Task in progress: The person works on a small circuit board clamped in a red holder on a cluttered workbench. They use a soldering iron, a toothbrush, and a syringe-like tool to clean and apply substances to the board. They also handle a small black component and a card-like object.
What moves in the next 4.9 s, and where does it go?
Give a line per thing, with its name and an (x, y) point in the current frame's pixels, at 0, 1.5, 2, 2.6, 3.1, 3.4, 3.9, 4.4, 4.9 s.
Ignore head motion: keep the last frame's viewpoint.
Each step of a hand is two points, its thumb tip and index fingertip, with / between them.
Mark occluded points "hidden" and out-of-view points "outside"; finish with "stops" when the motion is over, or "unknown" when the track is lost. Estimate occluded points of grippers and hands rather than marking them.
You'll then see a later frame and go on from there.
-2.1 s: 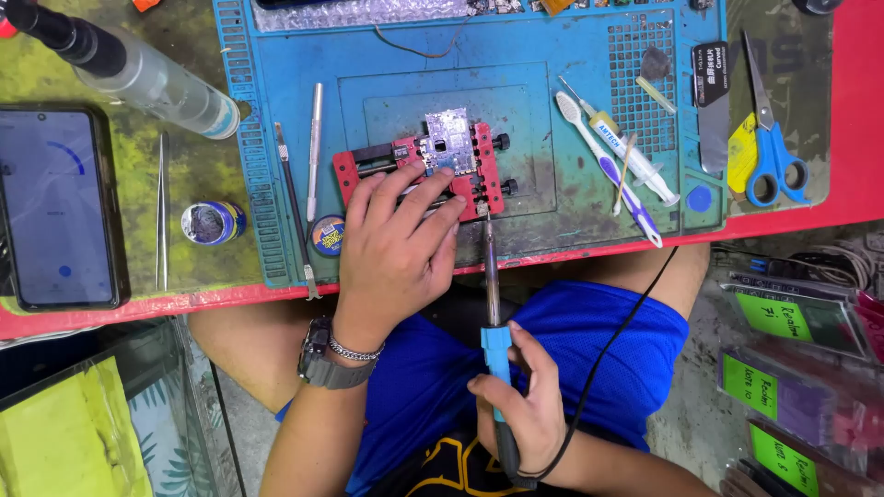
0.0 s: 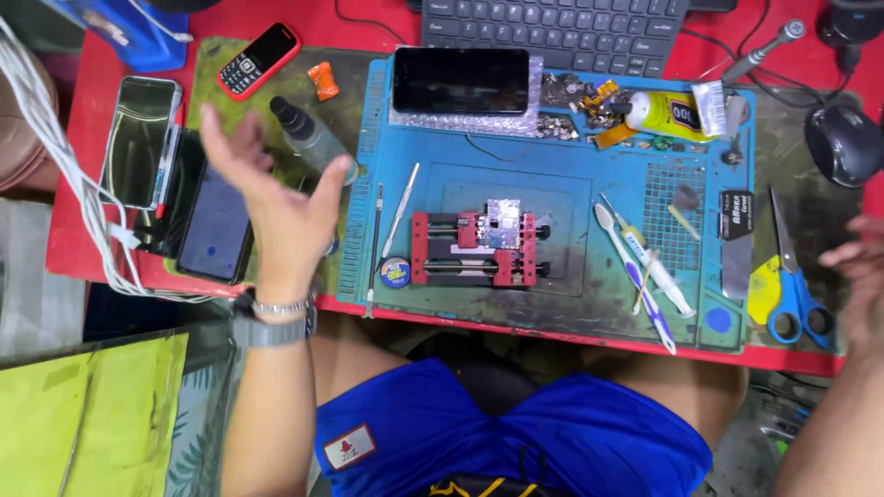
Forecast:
cotton swab with wooden stick: (644, 283) (644, 283) (644, 283) (649, 276) (577, 298) (530, 300) (523, 297) stops
clear spray bottle with black nozzle: (316, 142) hidden hidden (294, 115) (302, 135) stops
left hand: (348, 158)/(206, 113) (471, 297)/(525, 271) (475, 305)/(522, 280) (309, 115)/(214, 39) (319, 140)/(207, 86) (468, 291)/(450, 243) (491, 284)/(491, 269) stops
right hand: outside/(867, 219) (732, 402)/(749, 369) (693, 385)/(714, 360) (652, 289)/(648, 297) (576, 315)/(583, 295) (537, 310)/(529, 297) (523, 302)/(525, 302) stops

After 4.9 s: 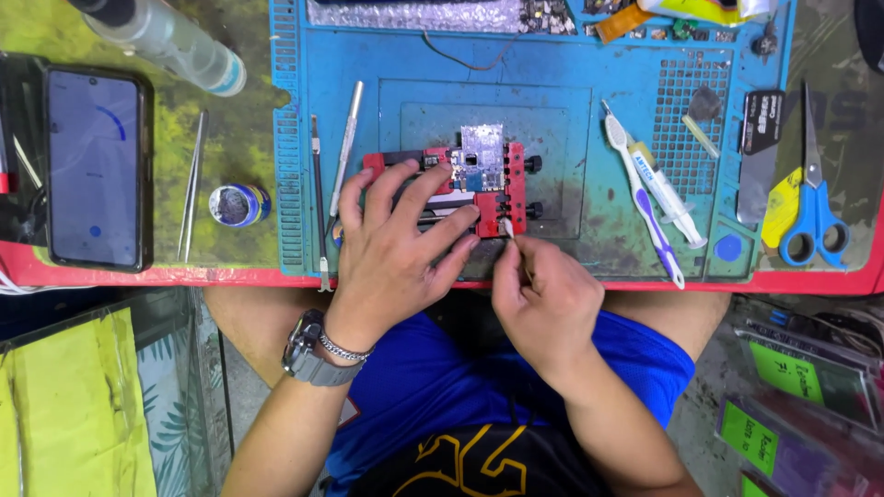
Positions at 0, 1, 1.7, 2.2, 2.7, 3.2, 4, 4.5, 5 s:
cotton swab with wooden stick: (512, 237) (513, 239) (513, 237) (510, 238) (511, 235) hidden hidden (592, 223) (584, 222)
left hand: (473, 232)/(472, 214) (474, 232)/(473, 213) (473, 232)/(471, 214) (473, 231)/(473, 212) (472, 234)/(472, 214) (474, 237)/(468, 220) (477, 242)/(482, 215) (504, 242)/(502, 229) (512, 248)/(507, 237)
right hand: (515, 246)/(516, 243) (513, 245)/(517, 250) (513, 244)/(517, 243) (509, 246)/(514, 247) (512, 246)/(516, 243) (575, 220)/(564, 202) (537, 224)/(537, 210) (571, 243)/(572, 230) (588, 227)/(590, 223)

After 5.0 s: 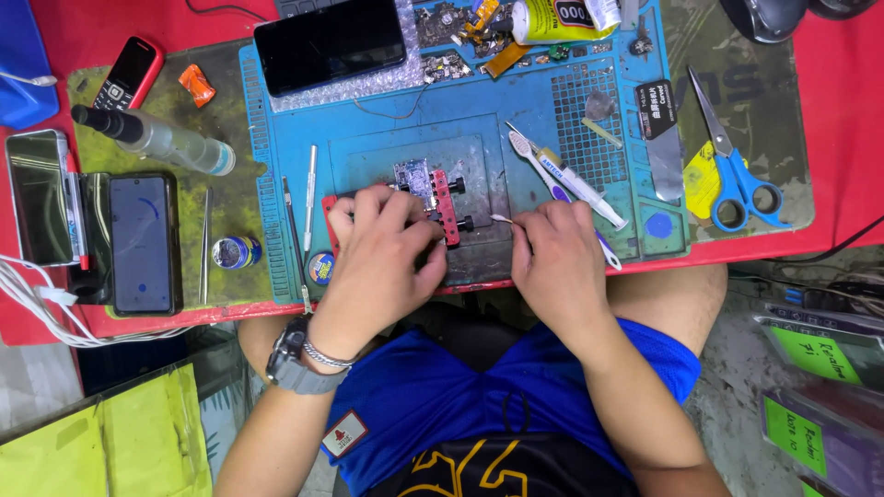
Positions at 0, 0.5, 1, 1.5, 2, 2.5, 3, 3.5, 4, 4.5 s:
cotton swab with wooden stick: (508, 221) (500, 275) (428, 304) (428, 309) (433, 309) (460, 282) (522, 264) (531, 273) (530, 276) (459, 240)
small black component: hidden (383, 286) (399, 301) (407, 301) (415, 298) (406, 289) (400, 222) hidden hidden hidden
left hand: (440, 251)/(435, 242) (378, 293)/(388, 280) (394, 307)/(406, 299) (406, 310)/(412, 301) (417, 305)/(417, 293) (398, 295)/(416, 299) (399, 239)/(395, 224) (408, 222)/(408, 219) (400, 236)/(410, 235) (409, 247)/(414, 228)
right hand: (517, 225)/(519, 223) (512, 274)/(503, 274) (438, 311)/(439, 300) (439, 312)/(434, 304) (444, 312)/(438, 304) (470, 288)/(464, 284) (529, 268)/(521, 266) (541, 275)/(533, 272) (541, 278)/(532, 275) (471, 245)/(463, 237)

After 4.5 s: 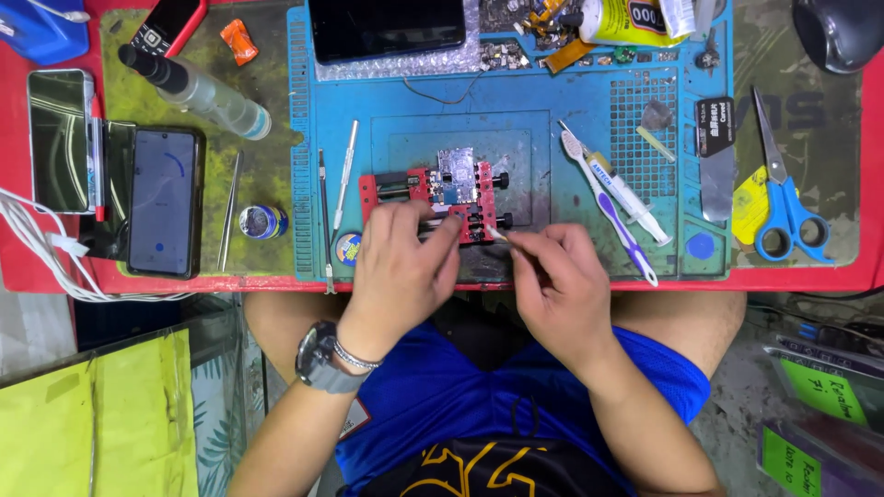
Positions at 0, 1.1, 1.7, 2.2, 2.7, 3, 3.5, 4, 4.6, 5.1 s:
cotton swab with wooden stick: (506, 239) (477, 218) (503, 230) (511, 245) (499, 231) (476, 221) (477, 223) (476, 229) (480, 227) (519, 264)
left hand: (449, 240)/(458, 221) (452, 241)/(457, 221) (467, 248)/(464, 221) (452, 218)/(467, 223) (449, 222)/(451, 211) (445, 233)/(459, 219) (441, 237)/(458, 221) (438, 231)/(456, 222) (440, 230)/(458, 222) (453, 225)/(454, 224)
right hand: (517, 245)/(511, 236) (496, 226)/(481, 226) (517, 239)/(508, 233) (524, 251)/(514, 243) (510, 243)/(501, 232) (485, 228)/(475, 224) (483, 234)/(475, 234) (486, 237)/(475, 234) (489, 235)/(480, 233) (527, 269)/(519, 259)

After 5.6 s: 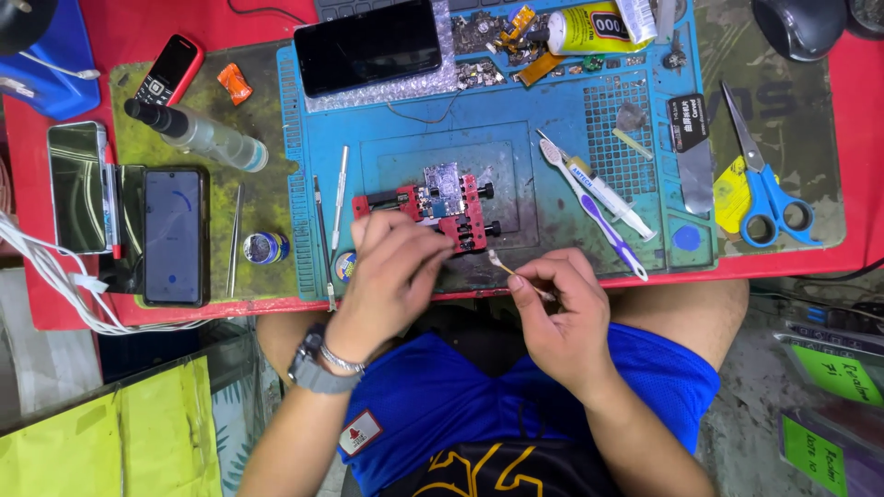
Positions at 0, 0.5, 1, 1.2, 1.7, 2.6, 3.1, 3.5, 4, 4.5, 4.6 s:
cotton swab with wooden stick: (508, 271) (479, 311) (484, 304) (488, 294) (500, 251) (539, 214) stops
small black component: hidden (456, 298) (460, 295) (462, 294) (459, 293) (415, 314) (412, 333) (420, 340) (479, 349) stops
black and silver metal pry card: (691, 152) (691, 152) (691, 152) (691, 152) (691, 152) (691, 152) (684, 142) (689, 141) (417, 404) (409, 393) (411, 389)
left hand: (451, 251)/(457, 242) (456, 317)/(452, 302) (454, 308)/(449, 300) (455, 309)/(451, 301) (456, 291)/(456, 291) (414, 321)/(407, 315) (410, 343)/(404, 334) (423, 353)/(413, 344) (458, 380)/(475, 354) (451, 376)/(473, 353) (458, 376)/(471, 345)
right hand: (519, 274)/(518, 274) (485, 322)/(493, 322) (489, 316)/(497, 316) (496, 306)/(496, 305) (507, 260)/(503, 262) (698, 172)/(728, 157) (685, 176)/(713, 166) (696, 185)/(712, 192) (502, 373)/(504, 373) (500, 372)/(499, 367) (498, 369)/(499, 361)

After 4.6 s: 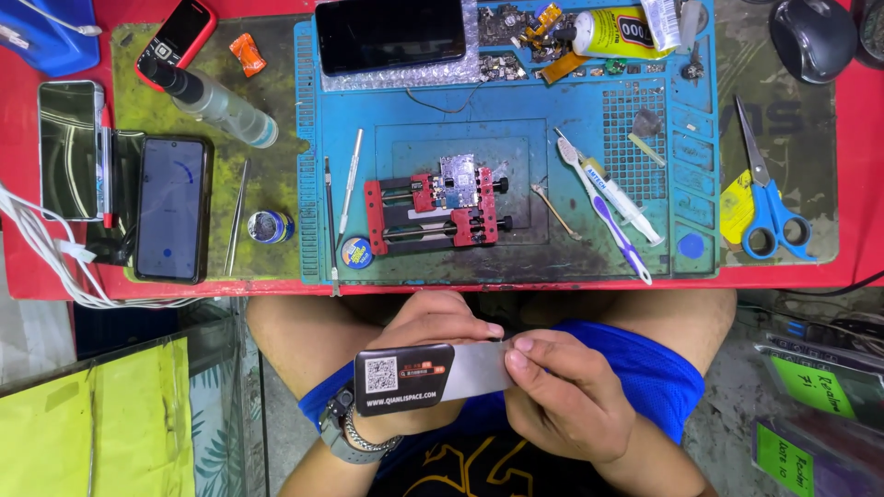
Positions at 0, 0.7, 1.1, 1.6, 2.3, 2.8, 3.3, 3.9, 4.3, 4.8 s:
small black component: (497, 340) (499, 341) hidden hidden (500, 358) (498, 355) (496, 353) stops
black and silver metal pry card: (432, 374) (443, 385) (466, 314) (487, 387) (441, 418) (443, 379) (442, 405) (439, 400) (458, 381) (455, 420)
left hand: (478, 364)/(492, 335) (468, 374)/(489, 352) (480, 358)/(475, 348) (487, 377)/(476, 343) (484, 376)/(488, 364) (480, 371)/(478, 367) (468, 381)/(485, 358) (467, 378)/(484, 357) (462, 399)/(483, 355) (490, 359)/(489, 354)
right hand: (509, 361)/(516, 352) (512, 376)/(523, 365) (532, 319)/(541, 312) (531, 364)/(545, 354) (522, 386)/(523, 381) (509, 362)/(521, 355) (511, 382)/(523, 375) (511, 382)/(520, 373) (523, 368)/(535, 355) (529, 385)/(536, 378)

